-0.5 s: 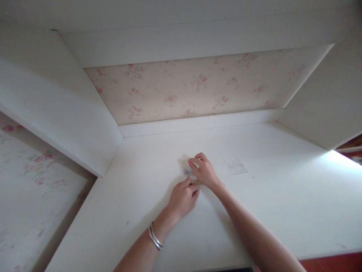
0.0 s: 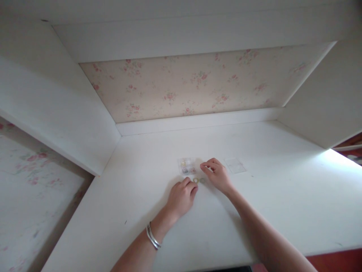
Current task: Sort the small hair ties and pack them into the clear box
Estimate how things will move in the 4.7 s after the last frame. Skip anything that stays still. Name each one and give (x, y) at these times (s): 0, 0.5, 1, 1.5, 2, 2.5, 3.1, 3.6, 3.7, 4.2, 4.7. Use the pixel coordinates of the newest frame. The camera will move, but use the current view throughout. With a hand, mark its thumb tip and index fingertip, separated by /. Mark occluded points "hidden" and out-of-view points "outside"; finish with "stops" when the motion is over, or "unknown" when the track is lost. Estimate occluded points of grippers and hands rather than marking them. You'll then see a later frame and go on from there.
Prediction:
small yellow hair tie: (196, 180) (198, 181) (181, 164) stops
small green hair tie: (203, 181) (203, 181) (195, 183) (194, 183) (194, 171) (189, 160) hidden hidden hidden hidden hidden
left hand: (196, 187)/(198, 189) (196, 184)/(199, 186) (183, 166)/(183, 166) (182, 167)/(183, 167) (192, 187)/(195, 184) (193, 189)/(194, 191) (186, 174)/(188, 176) (182, 162)/(183, 163) (181, 166)/(182, 167) (181, 173)/(182, 173) (179, 173)/(181, 174)
right hand: (203, 165)/(200, 166) (204, 170)/(201, 171) (199, 187)/(197, 189) (198, 184)/(197, 187) (196, 171)/(193, 173) (190, 159)/(188, 161) (205, 182)/(202, 182) (206, 181)/(204, 184) (206, 181)/(203, 184) (201, 172)/(199, 174) (191, 158)/(189, 160)

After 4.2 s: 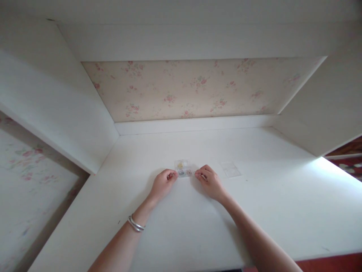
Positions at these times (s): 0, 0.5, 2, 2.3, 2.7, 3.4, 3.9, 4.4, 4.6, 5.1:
clear plastic compartment box: (183, 168) (183, 168) (183, 168) (183, 168) (183, 168) (181, 171) (183, 174) (182, 176) stops
clear plastic lid: (231, 169) (231, 169) (233, 172) (227, 163) (206, 162) (182, 168) (182, 171) (181, 174) stops
left hand: (177, 175)/(178, 175) (175, 175)/(177, 175) (176, 175)/(177, 176) (175, 176)/(177, 176) (174, 176)/(174, 169) (180, 179)/(176, 165) (177, 175)/(178, 167) (180, 185)/(177, 166) stops
right hand: (197, 174)/(194, 176) (188, 161)/(186, 162) (229, 172)/(231, 166) (237, 169)/(236, 170) (213, 160)/(210, 159) (190, 167)/(187, 171) (190, 171)/(186, 164) (185, 183)/(184, 168) stops

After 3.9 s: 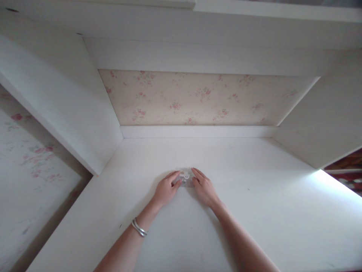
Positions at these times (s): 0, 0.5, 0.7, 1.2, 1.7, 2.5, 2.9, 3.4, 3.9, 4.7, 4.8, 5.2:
clear plastic compartment box: (186, 179) (185, 181) (184, 182) (184, 183) (183, 183) (185, 184) (184, 185) (184, 185) (184, 186) (184, 186) (184, 186) (184, 183)
clear plastic lid: (186, 176) (184, 179) (183, 181) (184, 181) (182, 181) (184, 183) (184, 184) (184, 183) (184, 185) (184, 185) (184, 185) (184, 182)
left hand: (181, 180)/(182, 172) (184, 190)/(181, 171) (183, 194)/(180, 171) (185, 192)/(181, 173) (185, 194)/(180, 173) (182, 195)/(181, 174) (182, 194)/(180, 174) (182, 196)/(179, 173) (182, 197)/(179, 174) (182, 197)/(180, 174) (182, 197)/(179, 174) (183, 194)/(179, 173)
right hand: (194, 177)/(190, 169) (188, 189)/(188, 173) (189, 191)/(187, 174) (189, 191)/(187, 174) (188, 190)/(186, 175) (194, 189)/(189, 176) (193, 191)/(190, 174) (193, 190)/(191, 175) (192, 194)/(191, 175) (191, 196)/(189, 175) (191, 197)/(189, 176) (190, 192)/(191, 174)

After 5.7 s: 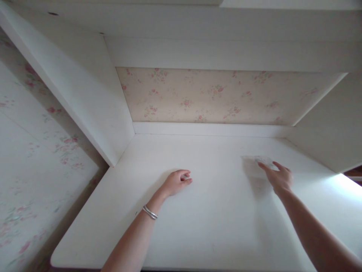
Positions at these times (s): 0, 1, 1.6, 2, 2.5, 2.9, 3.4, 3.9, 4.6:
clear plastic compartment box: (265, 164) (272, 169) stops
clear plastic lid: (265, 162) (272, 168) stops
left hand: (192, 181)/(191, 173) (189, 178)/(192, 178) (188, 175)/(190, 175) (189, 178)/(185, 166) unknown
right hand: (260, 162)/(271, 163) (193, 178)/(200, 190) (195, 183)/(195, 186) (200, 180)/(206, 167) (201, 180)/(207, 168) unknown

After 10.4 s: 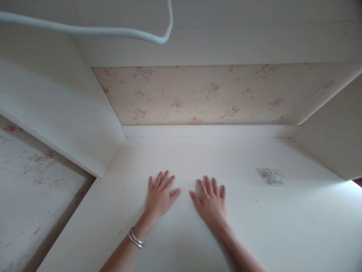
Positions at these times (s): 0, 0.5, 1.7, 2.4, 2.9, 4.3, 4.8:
right hand: (193, 193)/(199, 180) (195, 197)/(198, 183) (194, 198)/(194, 187) stops

